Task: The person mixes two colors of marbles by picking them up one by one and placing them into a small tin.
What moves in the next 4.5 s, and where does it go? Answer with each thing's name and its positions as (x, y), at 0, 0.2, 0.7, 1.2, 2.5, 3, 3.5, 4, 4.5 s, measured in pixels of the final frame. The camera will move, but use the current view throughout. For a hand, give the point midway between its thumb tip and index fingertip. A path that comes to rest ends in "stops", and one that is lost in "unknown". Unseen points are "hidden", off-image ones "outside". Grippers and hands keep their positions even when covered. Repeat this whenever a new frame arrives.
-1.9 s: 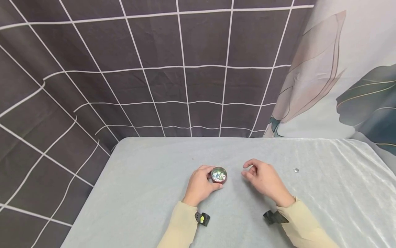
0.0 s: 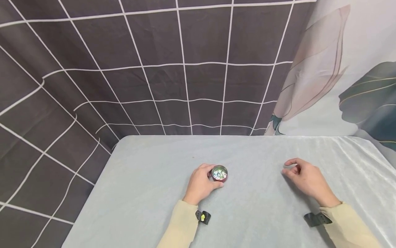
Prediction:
right hand: (288, 169) (291, 168) (297, 169) (300, 169) (302, 170) (302, 170) (302, 171) (300, 170) (299, 169)

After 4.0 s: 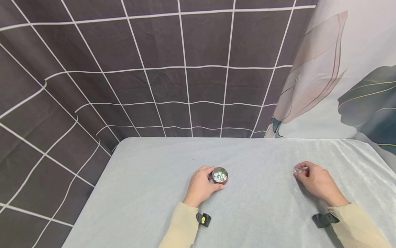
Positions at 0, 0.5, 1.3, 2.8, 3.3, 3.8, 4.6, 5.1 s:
clear glass marble: (296, 170) (295, 170) (292, 169) (274, 169) (268, 169) (262, 167) (251, 168) (245, 169)
right hand: (300, 172) (299, 171) (295, 171) (277, 170) (271, 170) (264, 169) (253, 169) (248, 171)

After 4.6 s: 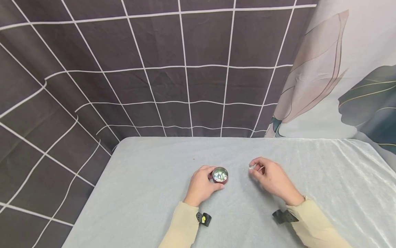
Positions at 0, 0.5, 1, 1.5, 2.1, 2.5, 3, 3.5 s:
clear glass marble: (251, 167) (246, 169) (240, 171) (234, 172) (228, 173) (225, 174) (222, 175) hidden
right hand: (254, 169) (249, 171) (243, 173) (237, 174) (229, 176) (227, 176) (225, 178) unknown

